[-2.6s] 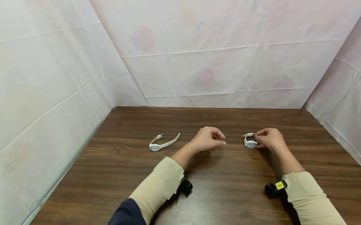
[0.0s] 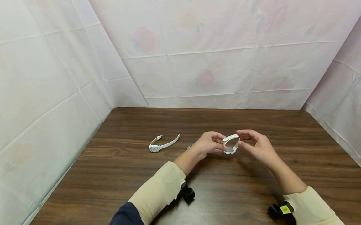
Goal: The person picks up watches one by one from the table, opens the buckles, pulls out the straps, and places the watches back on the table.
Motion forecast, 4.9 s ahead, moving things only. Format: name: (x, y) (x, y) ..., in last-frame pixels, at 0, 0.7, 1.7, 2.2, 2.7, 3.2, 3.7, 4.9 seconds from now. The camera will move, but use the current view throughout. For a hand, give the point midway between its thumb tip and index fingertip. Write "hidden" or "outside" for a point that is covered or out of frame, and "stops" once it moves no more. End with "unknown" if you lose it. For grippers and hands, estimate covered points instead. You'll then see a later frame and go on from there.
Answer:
right hand: (233, 138) (232, 145) (232, 148) (232, 148) unknown

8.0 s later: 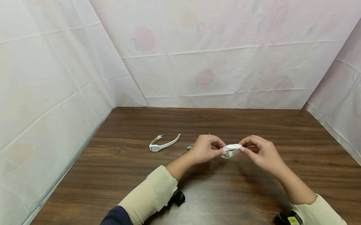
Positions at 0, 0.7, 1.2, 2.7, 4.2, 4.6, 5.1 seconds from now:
right hand: (236, 148) (235, 149) (235, 150) (236, 148) (239, 147) (239, 145) (241, 140)

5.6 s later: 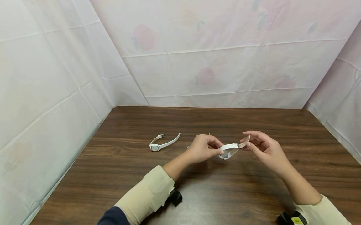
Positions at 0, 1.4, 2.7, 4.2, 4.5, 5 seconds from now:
left hand: (219, 151) (228, 148) (226, 147) stops

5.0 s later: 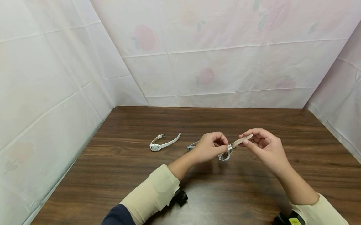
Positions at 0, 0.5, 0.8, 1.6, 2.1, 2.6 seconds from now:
white wristwatch with buckle strap: (230, 149) (233, 146) (234, 144) (236, 147) (235, 143) (235, 139)
right hand: (240, 139) (244, 135) (246, 133) (245, 129) (240, 138) (236, 141)

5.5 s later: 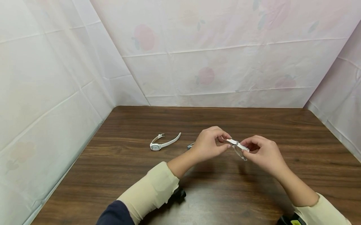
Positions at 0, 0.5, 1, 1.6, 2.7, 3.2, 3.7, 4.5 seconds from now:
white wristwatch with buckle strap: (237, 147) (236, 150) (236, 152) (235, 153) (234, 155) (235, 154) (236, 154) (237, 152)
left hand: (227, 144) (228, 148) (229, 151) (228, 152) (225, 153) (225, 151) (223, 149) (221, 147)
right hand: (239, 149) (236, 154) (235, 154) (234, 156) (236, 157) (237, 156) (238, 156) (243, 155)

